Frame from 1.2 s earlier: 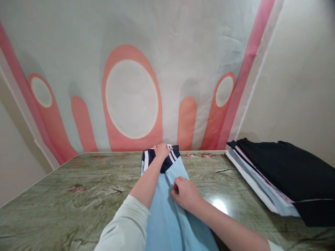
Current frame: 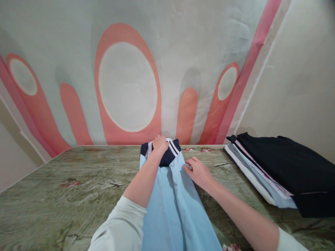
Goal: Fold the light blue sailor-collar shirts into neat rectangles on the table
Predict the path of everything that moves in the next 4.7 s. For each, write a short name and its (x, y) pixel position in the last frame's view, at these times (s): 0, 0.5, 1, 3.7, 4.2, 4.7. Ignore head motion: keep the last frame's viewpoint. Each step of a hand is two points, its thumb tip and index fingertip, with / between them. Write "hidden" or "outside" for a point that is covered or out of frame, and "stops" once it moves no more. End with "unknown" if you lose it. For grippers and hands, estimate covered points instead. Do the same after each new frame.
left hand: (168, 142)/(164, 140) (169, 143)/(167, 142) (168, 145)/(164, 139) (165, 141)/(163, 141) (158, 144)/(159, 141) (162, 147)/(161, 146)
right hand: (185, 167)/(186, 165) (185, 165)/(185, 167) (188, 165)/(186, 166) (161, 152)/(163, 148) (170, 185)/(169, 171) (170, 186)/(169, 175)

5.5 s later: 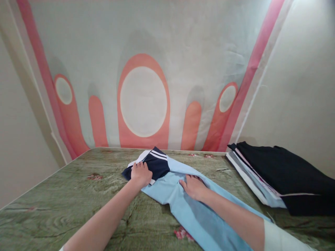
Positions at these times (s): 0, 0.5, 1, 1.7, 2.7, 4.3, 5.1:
light blue sailor-collar shirt: (183, 190) (180, 191) (180, 189) (183, 187) (181, 185) (177, 185) (171, 182)
left hand: (148, 171)/(146, 164) (155, 163)/(156, 157) (156, 160)/(154, 154) (156, 159)/(153, 154) (168, 171)/(168, 158) (159, 171)/(163, 164) (160, 169)/(161, 169)
right hand: (180, 181)/(185, 175) (170, 181)/(170, 173) (165, 171)/(166, 170) (188, 181)/(195, 175) (222, 190)/(215, 188) (232, 183)/(230, 184) (178, 207)/(180, 188)

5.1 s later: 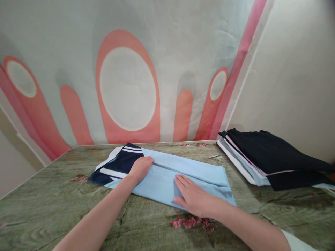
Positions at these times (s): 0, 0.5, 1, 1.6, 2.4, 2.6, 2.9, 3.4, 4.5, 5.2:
light blue sailor-collar shirt: (165, 176) (160, 175) (162, 175) (165, 176) (169, 179) (169, 179) (169, 179) (176, 183) (177, 183) (183, 187)
left hand: (152, 163)/(154, 163) (154, 162)/(155, 158) (156, 164)/(157, 158) (156, 164)/(158, 158) (154, 165)/(153, 156) (156, 168)/(156, 159) (148, 164)/(146, 156) (140, 158)/(142, 153) (140, 160)/(142, 157) (169, 173)/(171, 161)
right hand: (173, 199)/(174, 180) (161, 172)/(168, 169) (188, 172)/(196, 172) (222, 184)/(231, 179) (213, 178)/(214, 166) (208, 176)/(211, 165) (186, 175)/(185, 164) (204, 192)/(204, 176) (166, 174)/(169, 162) (195, 178)/(191, 167)

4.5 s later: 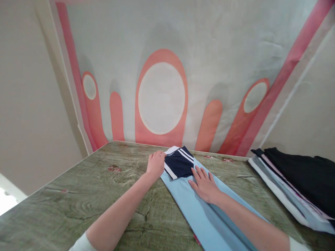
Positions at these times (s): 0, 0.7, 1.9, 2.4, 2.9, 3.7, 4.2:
light blue sailor-collar shirt: (203, 192) (210, 199) (182, 182) (191, 177) (193, 175) stops
left hand: (165, 161)/(167, 158) (193, 181)/(195, 168) (173, 181)/(179, 168) (136, 172)/(137, 165) (133, 169)/(130, 173) (133, 174)/(130, 175) (132, 173)/(128, 174)
right hand: (189, 180)/(192, 169) (222, 193)/(216, 180) (212, 178)/(225, 182) unknown

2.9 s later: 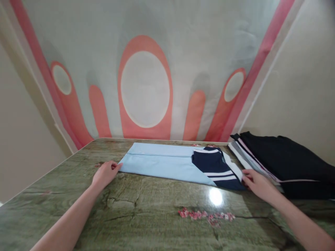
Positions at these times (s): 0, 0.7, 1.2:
right hand: (245, 177)/(243, 173) (242, 177)/(239, 170) (236, 174)/(232, 173)

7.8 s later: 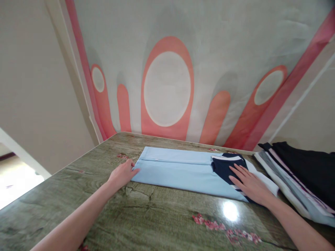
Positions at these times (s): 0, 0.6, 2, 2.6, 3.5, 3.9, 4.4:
light blue sailor-collar shirt: (198, 172) (198, 172) (188, 176) (187, 177) (199, 185) (200, 184) (200, 187)
left hand: (138, 169)/(134, 166) (132, 168)/(133, 161) (150, 183)/(147, 187) (137, 177)/(137, 170) (140, 228)/(152, 214) (150, 195)/(168, 192) (155, 209)/(171, 210)
right hand: (233, 180)/(230, 169) (232, 179)/(231, 168) (232, 156)/(233, 151) (217, 165)/(218, 158) (208, 196)/(207, 177) outside/(189, 246) outside

